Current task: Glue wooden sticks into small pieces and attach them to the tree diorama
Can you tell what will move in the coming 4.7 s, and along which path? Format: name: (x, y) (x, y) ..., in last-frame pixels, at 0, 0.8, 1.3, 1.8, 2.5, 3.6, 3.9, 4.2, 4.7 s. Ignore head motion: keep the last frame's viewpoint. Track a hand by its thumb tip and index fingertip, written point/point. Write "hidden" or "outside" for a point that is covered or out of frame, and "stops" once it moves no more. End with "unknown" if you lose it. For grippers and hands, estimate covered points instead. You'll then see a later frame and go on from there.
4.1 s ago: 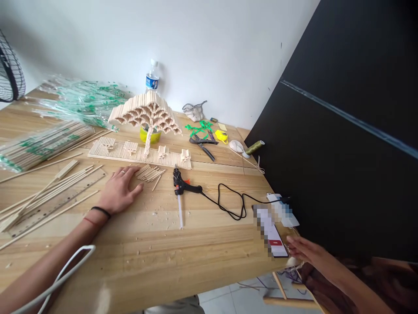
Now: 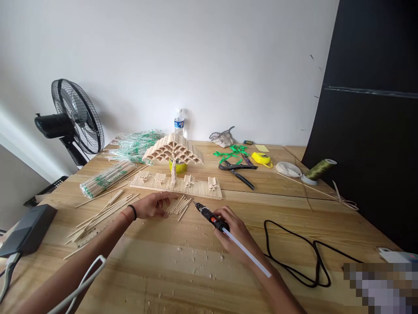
black hot glue gun: (212, 217) (219, 216) (214, 222) (209, 229) (205, 235) (193, 251) stops
left hand: (167, 215)/(179, 197) (163, 238)/(170, 220) (162, 249)/(171, 225) (154, 214)/(155, 219) (163, 249)/(167, 230) (163, 246)/(170, 225) stops
right hand: (217, 226)/(212, 220) (214, 217)/(218, 225) unknown

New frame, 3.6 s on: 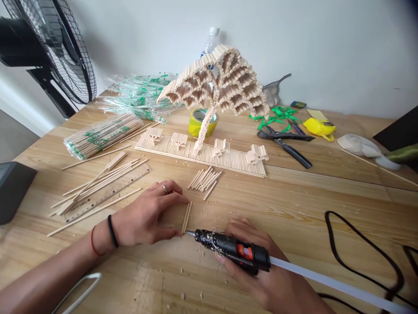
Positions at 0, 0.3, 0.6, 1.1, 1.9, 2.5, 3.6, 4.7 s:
black hot glue gun: (232, 249) (232, 250) (231, 251) (231, 249) (232, 245) (233, 242) (232, 235) (231, 231)
right hand: (222, 249)/(232, 259) (219, 246)/(233, 262) (218, 248)/(231, 263) (220, 247)/(230, 260) (219, 243)/(222, 252) (218, 239)/(224, 251) (217, 234)/(227, 247) (218, 229)/(222, 240)

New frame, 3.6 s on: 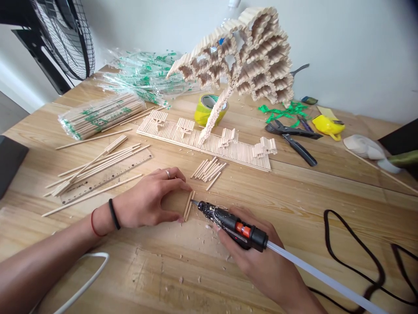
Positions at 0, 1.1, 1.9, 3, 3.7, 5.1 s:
left hand: (185, 218)/(192, 193) (186, 218)/(193, 194) (186, 217)/(193, 193) (186, 215)/(193, 192) (186, 215)/(193, 192) (182, 183)/(191, 171)
right hand: (218, 223)/(228, 236) (219, 219)/(223, 229) (220, 219)/(224, 229) (219, 221)/(226, 232) stops

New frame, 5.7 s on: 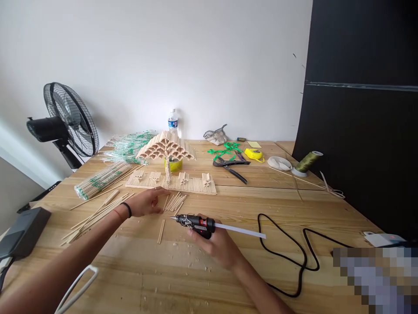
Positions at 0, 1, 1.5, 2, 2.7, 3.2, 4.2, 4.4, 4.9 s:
black hot glue gun: (195, 224) (203, 217) (192, 240) (192, 248) (192, 247) (193, 245) (193, 242) stops
left hand: (160, 210)/(171, 195) (154, 245)/(166, 216) (157, 245)/(166, 217) (160, 243)/(168, 217) stops
right hand: (188, 228)/(195, 236) (194, 218)/(201, 227) (188, 242)/(190, 245) (187, 249)/(193, 255) (188, 248)/(193, 254) (188, 249)/(190, 253) (186, 243)/(188, 250) stops

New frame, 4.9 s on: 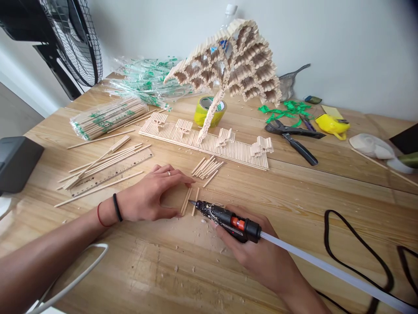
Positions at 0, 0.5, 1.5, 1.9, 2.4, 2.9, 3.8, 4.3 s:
black hot glue gun: (229, 221) (229, 220) (229, 214) (242, 210) (238, 210) (238, 209) (235, 210) (238, 216)
pair of short wooden sticks: (185, 201) (185, 204) (185, 204) (188, 200) (192, 201) stops
left hand: (181, 212)/(195, 187) (180, 212)/(195, 185) (179, 212)/(196, 184) (183, 209)/(195, 182) (186, 211)/(199, 182) (189, 213)/(203, 185) stops
right hand: (216, 220)/(218, 229) (216, 218)/(221, 230) (218, 215)/(229, 229) (224, 212)/(229, 222) (226, 212)/(222, 217) (226, 211)/(220, 213) (224, 213)/(219, 214) (226, 220)/(221, 224)

